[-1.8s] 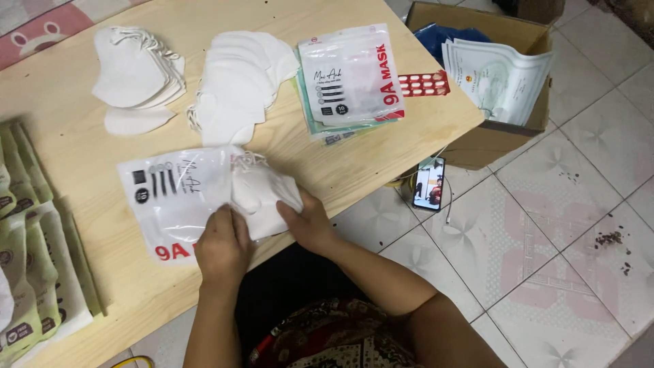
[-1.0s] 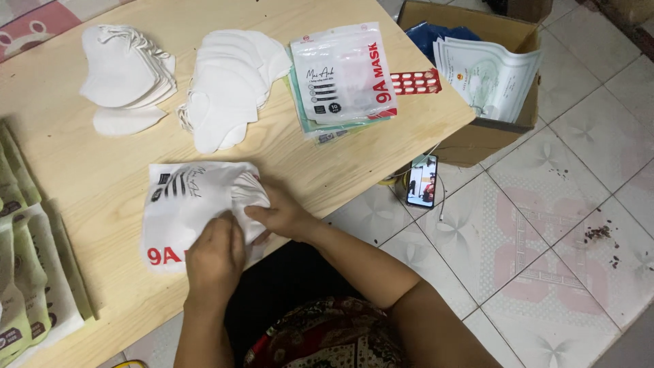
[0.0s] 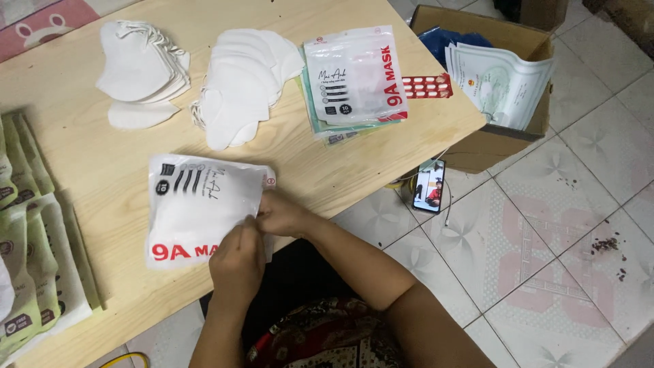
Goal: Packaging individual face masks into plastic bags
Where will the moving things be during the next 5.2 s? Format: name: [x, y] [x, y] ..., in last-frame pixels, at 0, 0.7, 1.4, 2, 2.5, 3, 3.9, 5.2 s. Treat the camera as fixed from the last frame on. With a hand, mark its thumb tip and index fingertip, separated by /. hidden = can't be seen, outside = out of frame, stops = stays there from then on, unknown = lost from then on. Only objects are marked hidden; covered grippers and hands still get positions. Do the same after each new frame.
white 9A MASK plastic bag: [207, 212] [250, 251] [244, 210] outside outside outside outside outside
stack of white face masks: hidden hidden hidden hidden hidden [233, 104] [220, 162] [222, 168]
white face mask: hidden hidden hidden hidden hidden hidden [235, 90] [226, 133]
left hand: [258, 222]/[253, 221] [223, 229]/[232, 231] [161, 254]/[165, 222] outside outside [188, 143]/[194, 133] [192, 147]/[192, 136] [187, 141]/[193, 133]
right hand: [243, 222]/[233, 216] [258, 208]/[252, 203] [269, 168]/[270, 164] [237, 187]/[231, 183] [249, 161]/[244, 154] [250, 104]/[261, 66] [250, 83]/[257, 63] [229, 123]/[220, 109]

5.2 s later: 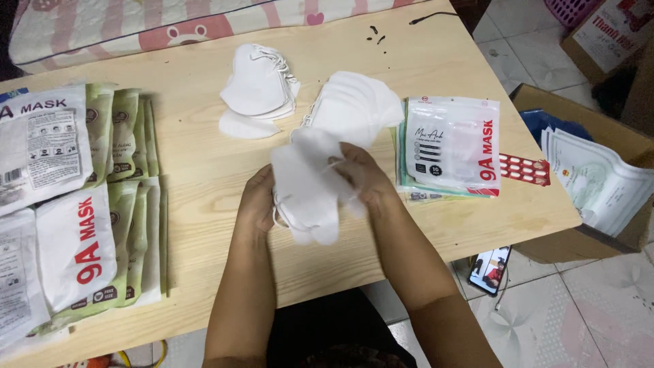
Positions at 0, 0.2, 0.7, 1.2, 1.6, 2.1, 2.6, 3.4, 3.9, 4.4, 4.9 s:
stack of white face masks: [301, 199] [305, 193] [306, 189] [303, 190] [305, 192] [305, 199] [301, 202] [302, 197] [289, 204] [299, 194] [297, 196]
white face mask: [322, 174] [309, 178] [307, 182] [305, 185] hidden hidden hidden hidden hidden hidden hidden
white face mask: hidden hidden hidden [337, 128] [337, 128] [342, 133] [349, 147] [302, 192] hidden hidden hidden
white face mask: hidden hidden hidden hidden hidden hidden hidden [328, 126] [324, 176] [301, 188] hidden
white face mask: hidden hidden hidden hidden hidden hidden hidden hidden hidden [333, 129] [334, 145]
right hand: [328, 165]/[323, 150] [324, 167]/[322, 153] [328, 164]/[325, 154] [319, 166]/[320, 159] [347, 136]/[349, 132] [364, 137]/[372, 131] [375, 139]/[378, 129] [321, 172]/[324, 157] [339, 153]/[345, 146] [321, 162]/[324, 156] [358, 153]/[367, 138]

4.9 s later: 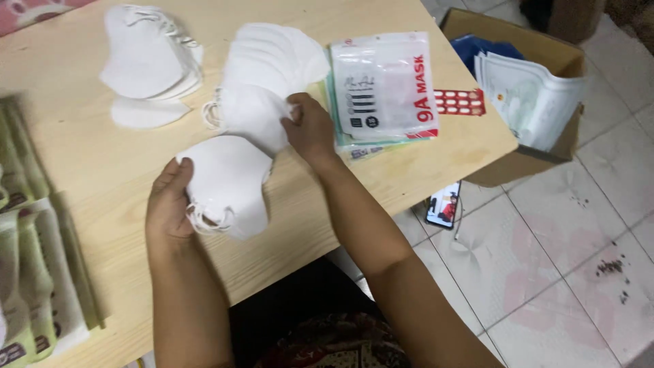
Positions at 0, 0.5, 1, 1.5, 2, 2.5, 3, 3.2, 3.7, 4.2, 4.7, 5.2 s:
stack of white face masks: [227, 184] [229, 182] [233, 177] [226, 172] [216, 172] [209, 173] [213, 173] [227, 173] [227, 172] [226, 169] [216, 168] [222, 173]
white face mask: [255, 117] [240, 161] [234, 171] hidden hidden hidden hidden hidden hidden hidden hidden hidden
white face mask: hidden hidden [246, 92] [246, 92] [249, 97] [260, 96] [219, 158] [230, 159] [228, 165] [227, 162] hidden hidden
white face mask: hidden hidden hidden hidden hidden hidden hidden hidden [245, 91] [245, 91] [252, 95] [268, 89]
left hand: [188, 162]/[192, 153] [190, 158]/[196, 150] [184, 156]/[191, 150] [189, 151]/[193, 142] [181, 156]/[183, 145] [174, 156]/[177, 144] [173, 154]/[176, 146] [174, 153]/[179, 147] [183, 149]/[188, 138] [173, 148]/[183, 139] [178, 154]/[176, 140] [191, 154]/[186, 139]
right hand: [285, 121]/[290, 102] [251, 137]/[251, 122] [247, 136]/[247, 128] [251, 109]/[255, 108] [278, 94]/[286, 86] [295, 80]/[296, 71] [245, 129]/[241, 110] [252, 133]/[246, 113] [249, 133]/[244, 121] [249, 127]/[244, 120] [275, 101]/[294, 65] [301, 75]/[302, 70]

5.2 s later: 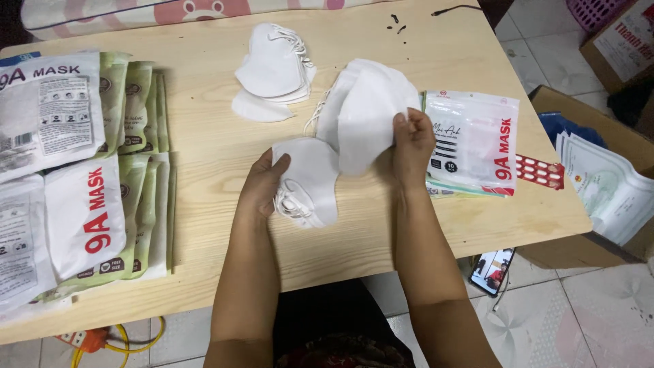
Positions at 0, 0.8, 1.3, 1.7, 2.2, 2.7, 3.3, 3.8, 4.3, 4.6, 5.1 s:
stack of white face masks: [306, 181] [308, 177] [307, 177] [302, 184] [307, 181] [304, 175] [306, 181] [305, 177] [306, 169] [305, 154] [310, 157]
white face mask: [368, 121] [310, 173] hidden hidden hidden hidden hidden hidden hidden hidden hidden
white face mask: hidden [344, 116] [342, 118] [356, 128] [309, 175] hidden hidden hidden hidden hidden hidden
white face mask: hidden hidden hidden hidden [350, 107] [352, 108] [356, 110] [309, 172] hidden hidden hidden
left hand: [289, 157]/[286, 144] [288, 157]/[284, 142] [289, 158]/[284, 143] [289, 159]/[286, 144] [289, 154]/[287, 142] [283, 154]/[280, 141] [290, 156]/[286, 144] [289, 157]/[275, 139] [258, 145]/[283, 141] [266, 137]/[291, 131] [253, 146]/[272, 126]
right hand: [404, 117]/[406, 113] [361, 128]/[365, 126] [368, 132]/[372, 128] [390, 120]/[396, 115] [330, 153]/[329, 147] [374, 119]/[388, 107] [394, 114]/[398, 111] [352, 161]/[344, 135] [339, 183]/[347, 184] [311, 188]/[323, 161] [316, 190]/[327, 155]

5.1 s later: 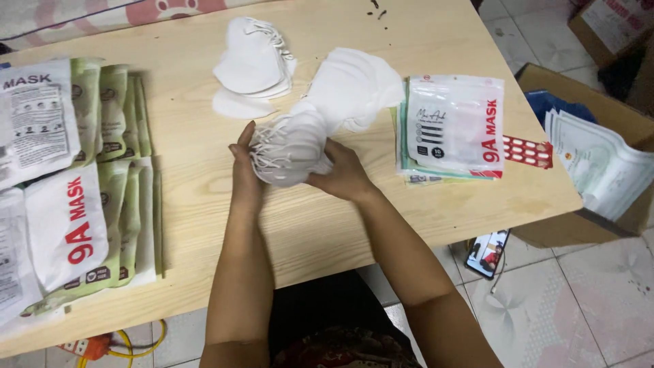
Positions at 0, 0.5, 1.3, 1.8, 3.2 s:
stack of white face masks: [290, 149] [297, 161] [298, 173] [280, 153] [282, 160]
left hand: [230, 141]/[250, 120] [243, 153]/[255, 122] [267, 146]/[283, 140] [283, 145]/[267, 144] [268, 149]/[268, 135]
right hand: [298, 182]/[308, 146] [304, 177]/[305, 157] [307, 201]/[299, 171] [297, 171]/[305, 143] [326, 150]/[319, 144]

